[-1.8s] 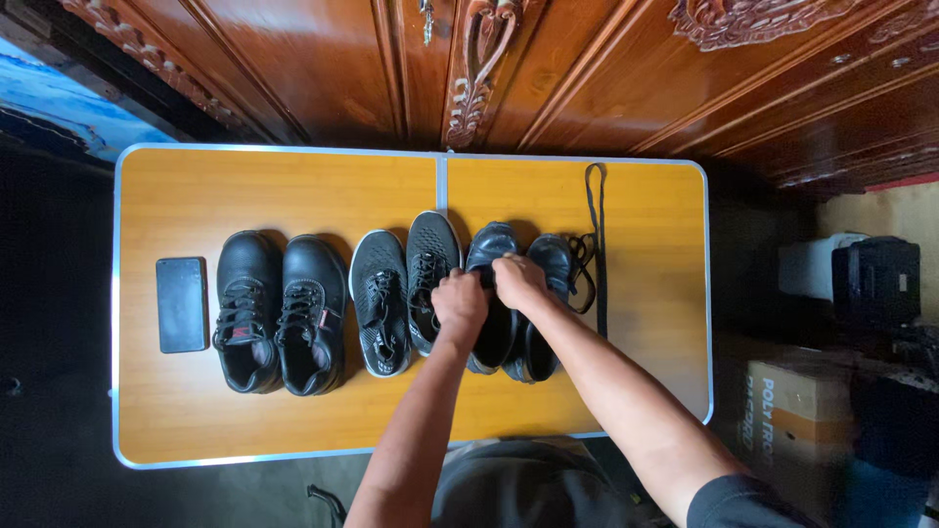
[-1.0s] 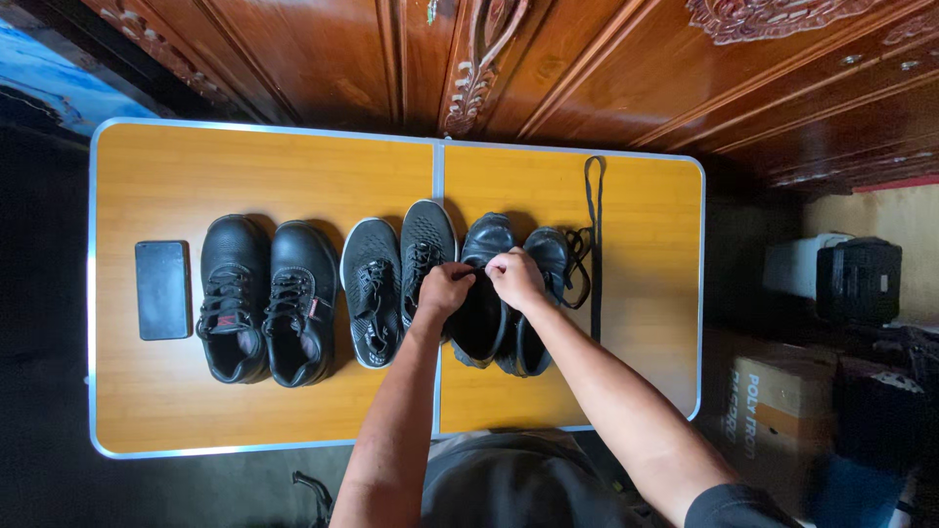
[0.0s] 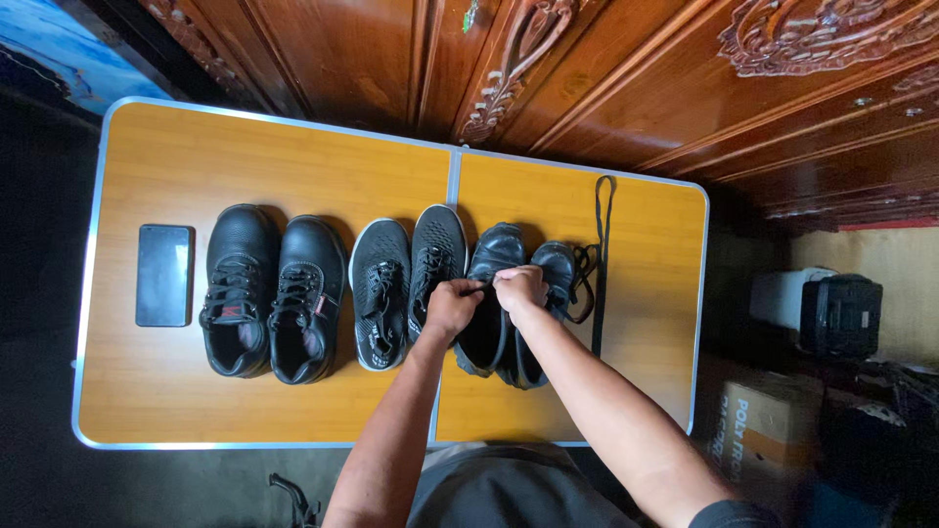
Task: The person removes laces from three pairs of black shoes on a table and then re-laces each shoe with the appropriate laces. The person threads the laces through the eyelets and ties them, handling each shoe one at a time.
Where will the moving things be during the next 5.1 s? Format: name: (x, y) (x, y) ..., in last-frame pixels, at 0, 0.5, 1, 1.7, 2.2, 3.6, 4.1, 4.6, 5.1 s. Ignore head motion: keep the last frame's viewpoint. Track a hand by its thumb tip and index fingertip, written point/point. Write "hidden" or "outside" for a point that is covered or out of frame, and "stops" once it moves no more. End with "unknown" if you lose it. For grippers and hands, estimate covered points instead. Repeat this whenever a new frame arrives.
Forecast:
left hand: (481, 293)/(479, 283) (477, 289)/(476, 285) (478, 291)/(477, 286) (477, 289)/(477, 288) (477, 293)/(477, 289) (493, 293)/(475, 264) (483, 293)/(472, 290) stops

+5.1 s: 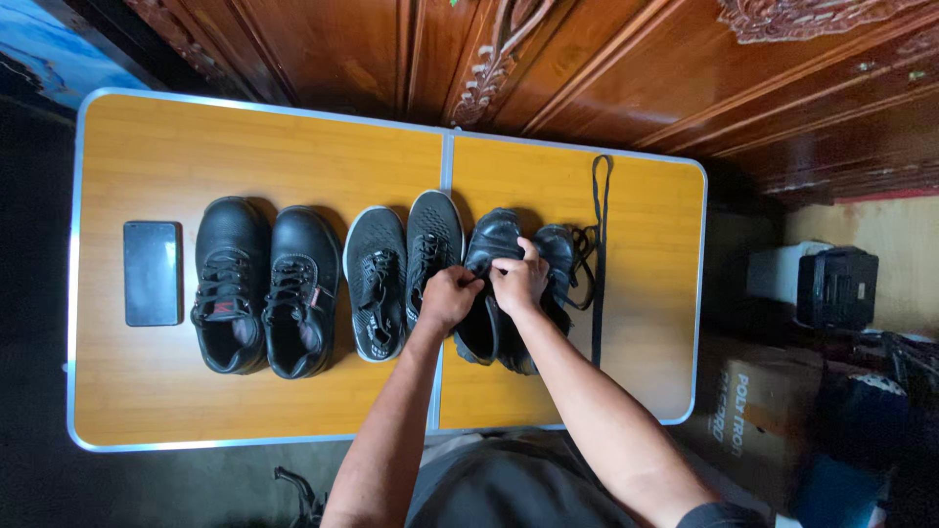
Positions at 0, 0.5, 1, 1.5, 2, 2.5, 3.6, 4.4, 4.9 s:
black leather shoe: (484, 287) (486, 288) (486, 290) (503, 293) stops
black shoelace: (580, 264) (578, 265) (478, 253) (495, 260) (578, 285) (562, 280) (537, 293) (520, 262) (472, 275)
left hand: (482, 283)/(471, 279) (482, 262)/(480, 258) (442, 214)/(448, 221) (352, 154)/(368, 164) (601, 243)/(597, 225) (533, 271)/(535, 266) (492, 282)/(490, 279) (501, 278)/(492, 280) (502, 268)/(505, 246)
right hand: (492, 273)/(494, 266) (492, 270)/(495, 265) (494, 275)/(501, 273) (631, 235)/(610, 229) (620, 271)/(597, 268) (610, 295)/(591, 293) (591, 314)/(576, 310) (550, 274)/(554, 265) (490, 276)/(498, 269)

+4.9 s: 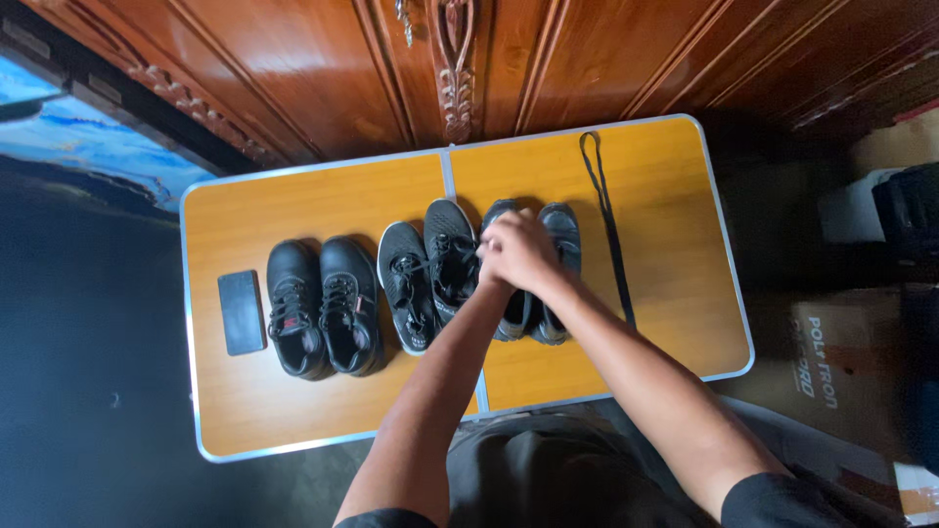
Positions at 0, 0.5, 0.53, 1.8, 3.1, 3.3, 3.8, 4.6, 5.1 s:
black shoelace: (478, 258) (448, 277) (448, 278) (470, 248) (480, 249) (480, 249) (479, 246) (481, 248) (500, 249)
left hand: (515, 253)/(514, 232) (502, 269)/(498, 257) (504, 267)/(499, 255) (506, 251)/(502, 247) (505, 244)/(501, 248) (507, 244)/(501, 246) (505, 245)/(503, 244) (509, 246)/(507, 248) (512, 248)/(509, 246)
right hand: (478, 246)/(485, 239) (438, 308)/(445, 286) (447, 294)/(454, 276) (527, 259)/(523, 248) (525, 259)/(522, 247) (525, 259)/(521, 248) (523, 259)/(521, 246) (527, 262)/(522, 248) (528, 250)/(525, 249)

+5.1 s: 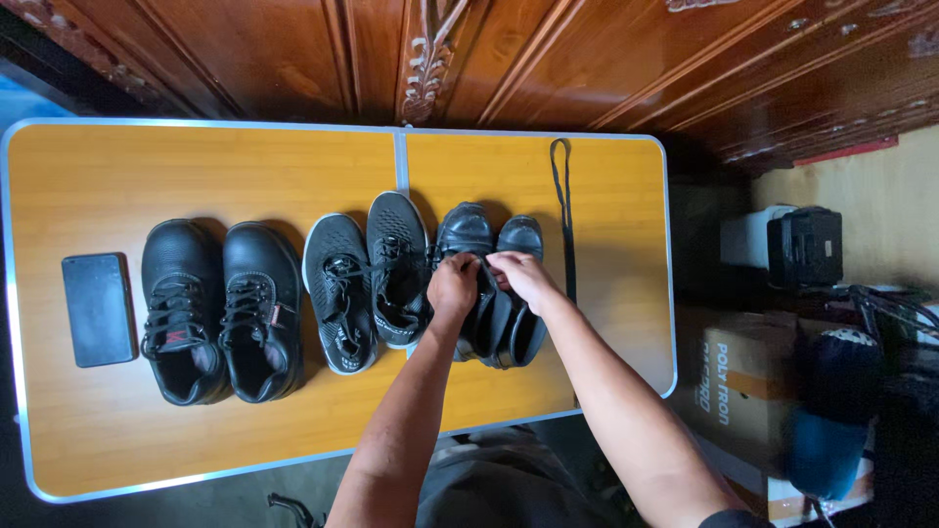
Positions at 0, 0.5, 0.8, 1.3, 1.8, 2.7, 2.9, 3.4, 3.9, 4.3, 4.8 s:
black shoelace: (462, 260) (463, 258) (487, 247) (511, 256) (533, 279) (636, 299) (648, 288) (681, 299) (720, 300) (716, 316) (730, 323)
left hand: (477, 262)/(472, 258) (479, 268)/(474, 261) (419, 246)/(421, 233) (416, 256)/(410, 251) (453, 221)/(459, 216) (644, 168)/(684, 140) (656, 164)/(675, 111) (688, 136)/(681, 118) (689, 135)/(696, 106) (842, 130)/(820, 77) (862, 116)/(814, 80)
right hand: (492, 264)/(487, 261) (490, 249)/(491, 258) (573, 214)/(562, 219) (758, 206)/(739, 202) (817, 255)/(822, 230) (736, 182)/(714, 143) (804, 167)/(779, 126) (891, 135)/(861, 81) outside (861, 150)/(847, 96) (937, 131)/(917, 85)

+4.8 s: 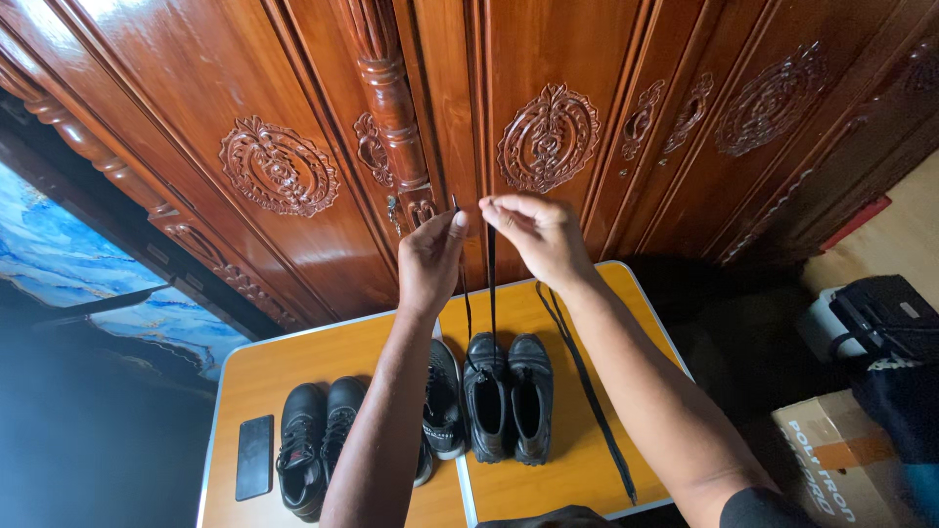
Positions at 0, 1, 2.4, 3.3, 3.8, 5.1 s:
black shoelace: (490, 312) (485, 283) (483, 291) (473, 360) (474, 364) (478, 380)
left hand: (463, 220)/(470, 214) (466, 200)/(471, 190) (466, 233)/(470, 225) (462, 373)/(461, 377) (495, 388)/(485, 387) (483, 394)/(468, 399)
right hand: (489, 216)/(484, 206) (487, 203)/(485, 193) (486, 226)/(480, 221) (516, 371)/(516, 374) (502, 374)/(503, 373) (492, 384)/(493, 381)

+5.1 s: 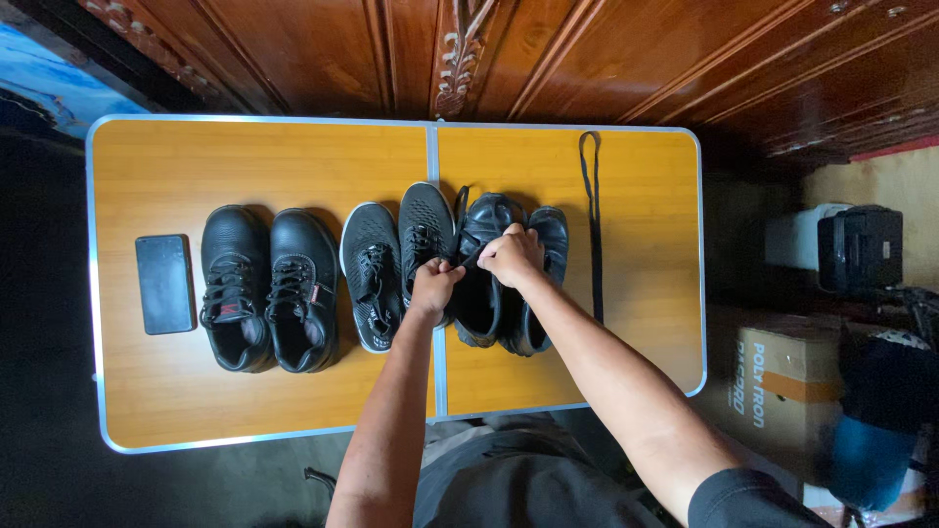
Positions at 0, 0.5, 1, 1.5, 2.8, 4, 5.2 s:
left hand: (464, 268)/(446, 272) (472, 257)/(451, 261) (466, 252)/(455, 258) (375, 233)/(361, 249) (462, 254)/(449, 259) (476, 256)/(463, 257) (504, 245)/(504, 250)
right hand: (482, 263)/(483, 259) (486, 258)/(486, 254) (487, 262)/(487, 257) (512, 262)/(518, 252) (498, 249)/(499, 243) (516, 269)/(516, 250) (528, 272)/(518, 256)

